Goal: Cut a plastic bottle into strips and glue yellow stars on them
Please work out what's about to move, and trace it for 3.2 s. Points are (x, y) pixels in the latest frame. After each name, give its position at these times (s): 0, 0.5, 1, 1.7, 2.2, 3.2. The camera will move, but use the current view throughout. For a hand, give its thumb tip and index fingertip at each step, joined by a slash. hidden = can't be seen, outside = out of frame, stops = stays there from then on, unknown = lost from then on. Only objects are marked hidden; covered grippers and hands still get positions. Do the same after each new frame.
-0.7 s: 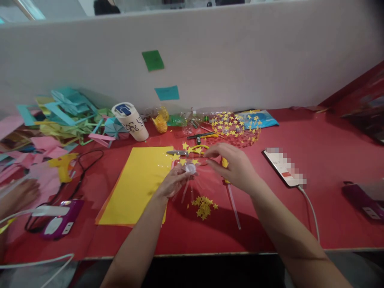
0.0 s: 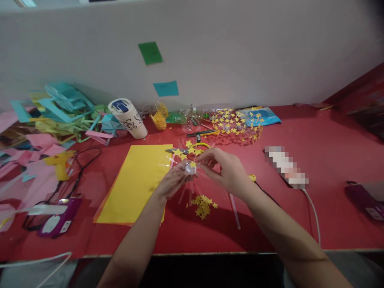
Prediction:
right hand: (201, 164)/(199, 163) (200, 164)/(194, 162) (200, 165)/(195, 167) (200, 169)/(190, 166) (203, 169)/(198, 173) (218, 158)/(213, 161)

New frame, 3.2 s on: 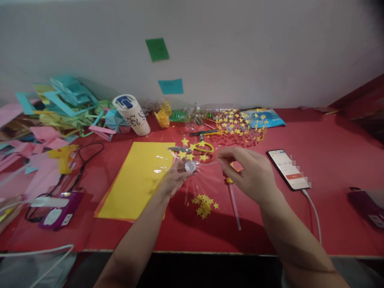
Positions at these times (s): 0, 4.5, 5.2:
right hand: (223, 158)/(217, 161) (217, 155)/(211, 153) (211, 156)/(206, 157)

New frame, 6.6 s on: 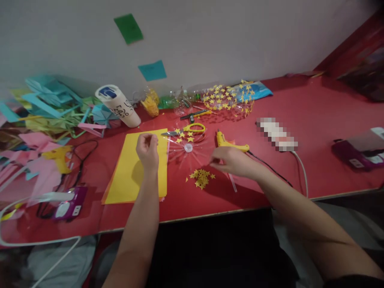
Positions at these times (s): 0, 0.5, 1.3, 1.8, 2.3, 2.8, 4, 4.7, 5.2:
yellow hot glue gun: (227, 145) (227, 145) (227, 145) (227, 145) (227, 145) (222, 143) (203, 148) stops
small yellow paper star: hidden hidden hidden (211, 151) (205, 153) (170, 137) (176, 139) stops
left hand: (155, 134)/(154, 137) (187, 171)/(186, 179) (198, 158)/(194, 168) (210, 156)/(210, 153) (201, 155)/(200, 161) (168, 140)/(169, 142) (174, 141)/(176, 145) stops
right hand: (211, 162)/(211, 166) (207, 175)/(208, 176) (205, 172)/(206, 174) (211, 148)/(215, 151) (207, 150)/(207, 154) (229, 149)/(226, 143) (195, 154)/(204, 159) (196, 156)/(200, 160) (196, 157)/(204, 161)

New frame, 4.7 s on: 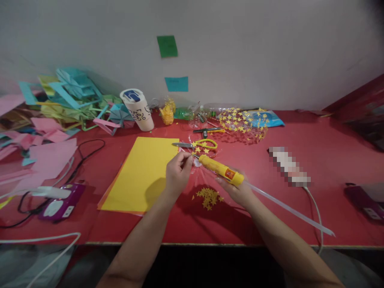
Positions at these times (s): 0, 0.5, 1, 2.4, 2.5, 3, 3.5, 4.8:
yellow hot glue gun: (223, 170) (222, 171) hidden (232, 167) stops
small yellow paper star: (193, 154) (193, 154) (193, 154) (195, 162) (198, 163) (200, 158) (203, 157) (204, 163)
left hand: (193, 157)/(193, 161) (193, 157)/(193, 161) (192, 157)/(193, 160) (196, 163)/(196, 162) (196, 161)/(196, 157) (197, 159)/(199, 155) (197, 161)/(197, 158) (199, 162)/(203, 164)

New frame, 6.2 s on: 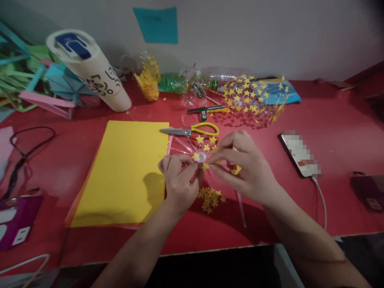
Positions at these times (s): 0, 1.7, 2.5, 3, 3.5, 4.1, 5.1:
clear plastic bottle top cut into strips: (200, 157) (199, 158) (199, 158) (201, 161) (202, 163) (204, 162) (207, 165)
left hand: (199, 162)/(202, 168) (174, 152)/(173, 141) (172, 168)/(162, 157) (212, 174)/(211, 167) (209, 167)/(210, 165) (209, 167)/(210, 168) (209, 168)/(212, 164)
right hand: (210, 162)/(206, 162) (225, 167)/(222, 175) (239, 159)/(231, 160) (218, 160)/(216, 164) (218, 165)/(215, 165) (217, 166)/(211, 167) (228, 167)/(221, 168)

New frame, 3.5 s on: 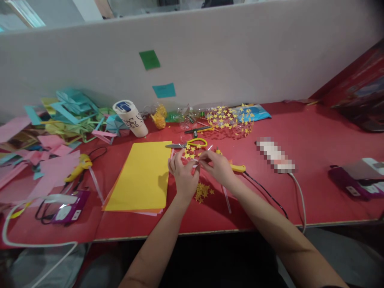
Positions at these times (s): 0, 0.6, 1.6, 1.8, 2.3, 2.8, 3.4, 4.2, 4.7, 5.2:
clear plastic bottle top cut into strips: (194, 164) (195, 163) (196, 163) (196, 163) (196, 163) (180, 152) stops
small yellow paper star: hidden hidden hidden hidden hidden hidden hidden hidden (199, 181) (203, 173)
left hand: (196, 163)/(197, 163) (196, 164)/(198, 165) (196, 164)/(198, 161) (196, 164)/(197, 162) (193, 164)/(193, 164) (187, 162)/(188, 162) (183, 162)/(184, 162) (193, 163)/(196, 162) (192, 166)/(195, 167) (201, 174)/(201, 176)
right hand: (200, 160)/(199, 161) (200, 161)/(197, 163) (206, 160)/(202, 162) (213, 160)/(209, 160) (208, 175)/(205, 175) (203, 167)/(200, 167) (204, 187)/(201, 185) (203, 186)/(204, 187) (203, 180)/(201, 183) (204, 174)/(200, 168)

